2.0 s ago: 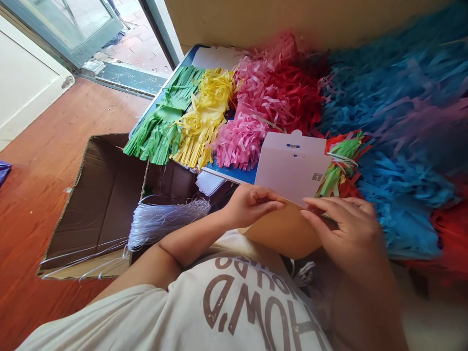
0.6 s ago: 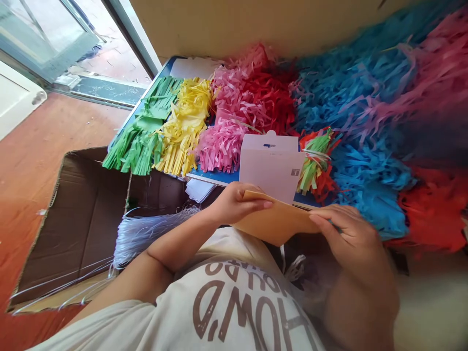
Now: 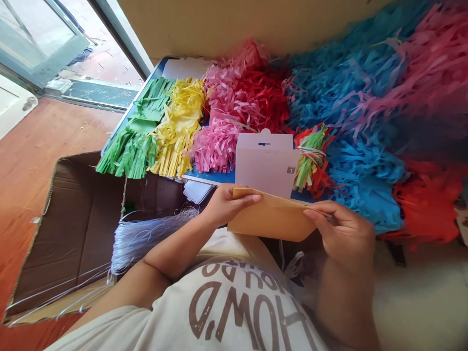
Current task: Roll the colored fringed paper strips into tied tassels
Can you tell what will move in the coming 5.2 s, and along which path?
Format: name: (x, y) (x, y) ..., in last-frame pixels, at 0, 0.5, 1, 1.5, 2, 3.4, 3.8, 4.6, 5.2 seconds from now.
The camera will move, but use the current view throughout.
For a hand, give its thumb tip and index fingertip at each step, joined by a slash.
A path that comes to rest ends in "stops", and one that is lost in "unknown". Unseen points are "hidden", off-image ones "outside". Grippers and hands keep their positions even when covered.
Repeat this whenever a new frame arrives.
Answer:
brown kraft paper sheet: (272, 215) (275, 219) (277, 223) (281, 225) (275, 231) (283, 233) (286, 235) (290, 236) hidden
white printed packaging card: (265, 164) (265, 164) (265, 164) (265, 164) (265, 164) (265, 164) (265, 164) (265, 164) (262, 187)
left hand: (264, 197)/(257, 204) (266, 203)/(258, 210) (270, 211)/(266, 215) (270, 213)/(265, 218) (274, 227)/(269, 223) (279, 227)/(277, 217) (286, 228)/(279, 222) (292, 232)/(293, 222) (253, 160)/(253, 151)
right hand: (306, 209)/(308, 210) (307, 213)/(307, 211) (309, 216)/(311, 227) (308, 221)/(310, 232) (287, 236)/(293, 237) (286, 226)/(286, 227) (294, 227)/(294, 228) (297, 232)/(291, 231) unknown

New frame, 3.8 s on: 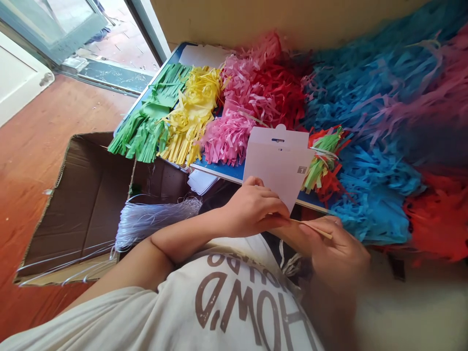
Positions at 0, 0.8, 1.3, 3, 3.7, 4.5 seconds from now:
brown kraft paper sheet: (291, 232) (295, 234) hidden (399, 195) stops
white printed packaging card: (275, 167) (275, 167) (271, 182) (259, 224) (247, 235) (227, 246)
left hand: (293, 225)/(286, 218) (300, 229)/(301, 219) (265, 154)/(266, 145) (406, 163)/(321, 187) unknown

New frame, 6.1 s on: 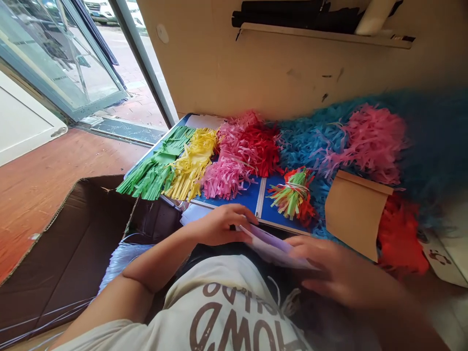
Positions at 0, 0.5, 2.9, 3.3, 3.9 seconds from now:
white printed packaging card: (274, 249) (262, 239) (253, 241) (274, 213) (258, 198)
left hand: (253, 240)/(254, 240) (245, 244)/(242, 237) (226, 235)/(229, 234) (226, 226)/(236, 227) (242, 228)/(237, 229)
right hand: (301, 279)/(287, 265) (284, 239)/(289, 238) unknown

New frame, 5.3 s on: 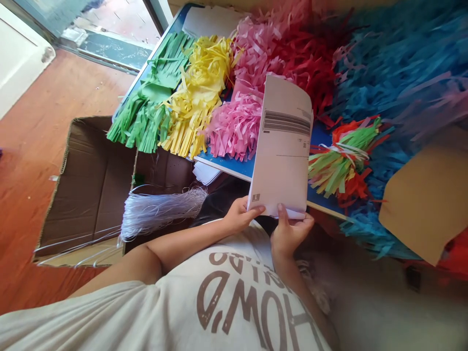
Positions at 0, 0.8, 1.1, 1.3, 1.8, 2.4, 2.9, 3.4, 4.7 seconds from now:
brown kraft paper sheet: (428, 197) (428, 197) (428, 197) (428, 197) (428, 197) (428, 197) (428, 197) (428, 197) (413, 211)
white printed packaging card: (282, 148) (261, 137) (255, 136) (270, 137) (377, 136) (304, 264) (295, 215) (304, 209) (354, 278)
left hand: (267, 209)/(267, 204) (254, 213)/(254, 204) (258, 217)/(257, 204) (258, 215)/(255, 209) (282, 223)/(281, 221) (276, 214)/(270, 206) (303, 173)/(298, 177) (313, 178)/(303, 180) (325, 232)/(322, 230)
right hand: (281, 205)/(297, 213) (288, 229)/(303, 224) (291, 231)/(298, 231) (302, 227)/(308, 226) (306, 224)/(292, 221) (345, 217)/(359, 182) (330, 182)/(321, 177) (350, 192)/(343, 182) outside/(463, 204)

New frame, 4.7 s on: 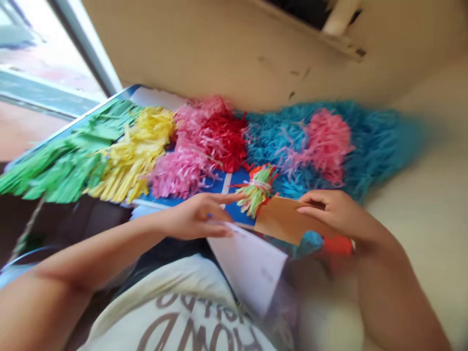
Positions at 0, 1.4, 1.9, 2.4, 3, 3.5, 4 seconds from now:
brown kraft paper sheet: (287, 220) (233, 218) (230, 209) (221, 197) (227, 200) (226, 198) (217, 203)
white printed packaging card: (249, 265) (240, 266) (235, 259) (232, 218) (234, 218) (241, 226) (224, 250)
left hand: (230, 240)/(233, 241) (231, 244)/(233, 243) (227, 224)/(230, 222) (223, 209)/(222, 213) (226, 212)/(216, 225) (223, 215)/(216, 221) (220, 226)/(209, 223)
right hand: (298, 210)/(296, 211) (234, 207)/(234, 213) (262, 193)/(261, 199) (231, 218)/(245, 215) (233, 213)/(247, 211) (249, 225)/(268, 218) (277, 243)/(274, 220)

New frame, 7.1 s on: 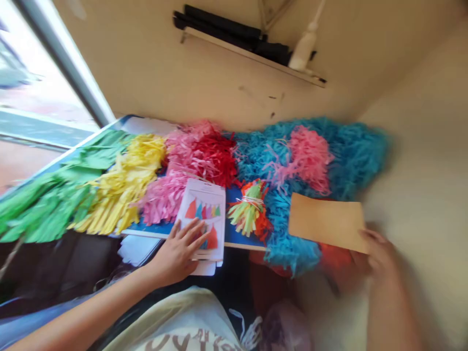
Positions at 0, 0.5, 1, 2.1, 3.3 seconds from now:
brown kraft paper sheet: (306, 151) (295, 91) (254, 148) stops
white printed packaging card: (202, 222) (201, 218) (205, 218) (224, 204) (230, 207)
tied multicolored tassel bundle: (250, 208) (250, 208) (241, 205) (243, 258) (243, 283)
left hand: (199, 262)/(210, 234) (194, 252)/(203, 231) (202, 253)/(209, 236) (235, 225)/(238, 216) (235, 231)/(239, 219)

